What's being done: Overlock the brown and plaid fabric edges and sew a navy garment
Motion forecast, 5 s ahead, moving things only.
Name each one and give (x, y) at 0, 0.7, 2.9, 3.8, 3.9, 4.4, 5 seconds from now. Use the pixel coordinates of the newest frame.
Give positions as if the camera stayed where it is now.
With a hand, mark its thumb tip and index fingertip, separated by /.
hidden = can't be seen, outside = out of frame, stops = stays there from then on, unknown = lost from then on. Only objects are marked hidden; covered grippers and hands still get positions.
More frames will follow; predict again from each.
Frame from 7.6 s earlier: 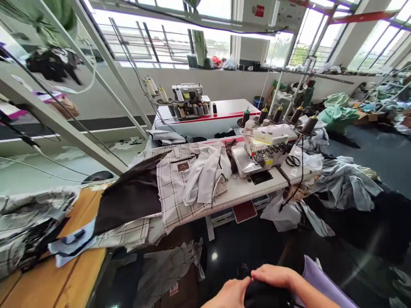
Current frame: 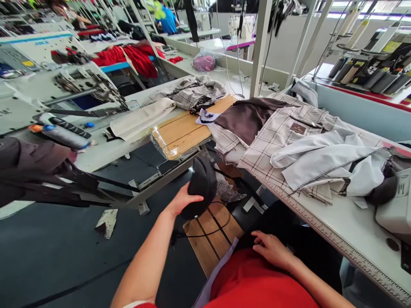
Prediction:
black pouch with strap: (201, 184) (221, 241) hidden hidden hidden hidden hidden
brown and plaid garment with white lining: (318, 160) (318, 160) (318, 160) (320, 149) (317, 151) (297, 154) (302, 153)
left hand: (203, 198)/(201, 182) (222, 251)/(223, 228) (352, 163)/(350, 152) (323, 108)/(310, 111) (309, 126)/(296, 128) (265, 146)/(259, 148) (329, 178)/(323, 172)
right hand: (256, 246)/(250, 235) (267, 250)/(263, 245) (395, 263)/(377, 245) (373, 201)/(381, 186) (373, 186)/(383, 171) (335, 143)/(328, 149) (354, 168)/(332, 158)

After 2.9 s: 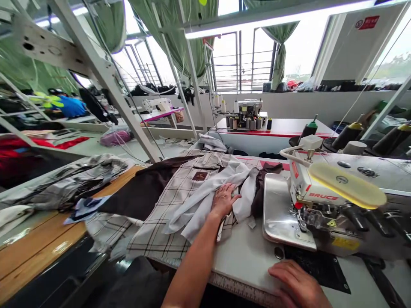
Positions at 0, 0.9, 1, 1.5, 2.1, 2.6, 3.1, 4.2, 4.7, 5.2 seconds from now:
brown and plaid garment with white lining: (204, 201) (194, 206) (195, 208) (193, 212) (197, 209) (196, 229) (222, 222) (209, 216) (241, 225) (219, 251)
left hand: (241, 194)/(238, 184) (136, 195)/(144, 192) (134, 212)/(144, 208) (105, 250)/(116, 246) (195, 240)/(198, 230) (137, 272)/(149, 260) (196, 148)/(196, 147) (253, 235)/(256, 237) (210, 207)/(209, 197) outside
right hand: (277, 294)/(266, 280) (230, 243)/(225, 228) (225, 228)/(220, 213) (204, 194)/(205, 200) (229, 206)/(214, 204) (238, 272)/(246, 284) (304, 295)/(299, 299) (277, 276)/(274, 280) unknown

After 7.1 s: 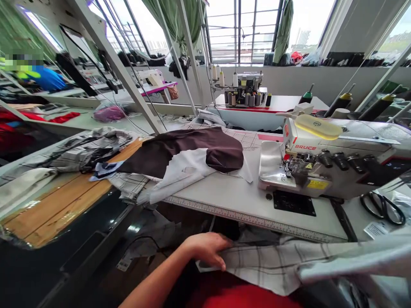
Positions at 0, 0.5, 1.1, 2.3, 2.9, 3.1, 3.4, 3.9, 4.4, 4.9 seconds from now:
brown and plaid garment with white lining: (302, 264) (271, 259) (246, 256) (265, 251) (266, 252) (267, 252) (266, 251) (282, 248) (308, 254) (262, 232)

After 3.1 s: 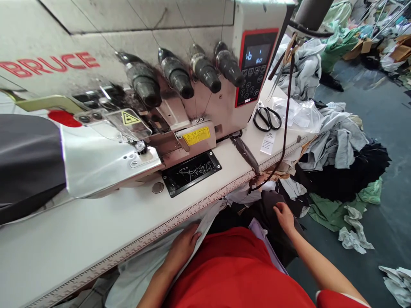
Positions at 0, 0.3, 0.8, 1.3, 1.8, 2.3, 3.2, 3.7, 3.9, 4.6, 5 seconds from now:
brown and plaid garment with white lining: (209, 224) (208, 223) (215, 218) (213, 253) outside outside outside hidden hidden outside outside
left hand: (199, 232)/(202, 226) (198, 233)/(201, 226) (216, 229)/(222, 228) (223, 242)/(230, 238) outside unknown
right hand: (272, 213)/(273, 213) (282, 200)/(282, 203) (274, 223)/(276, 227) (246, 241)/(236, 207) outside/(119, 290) outside/(122, 288) (97, 225)/(121, 221) outside outside/(52, 223) (70, 183)/(102, 175) (114, 225)/(133, 198)

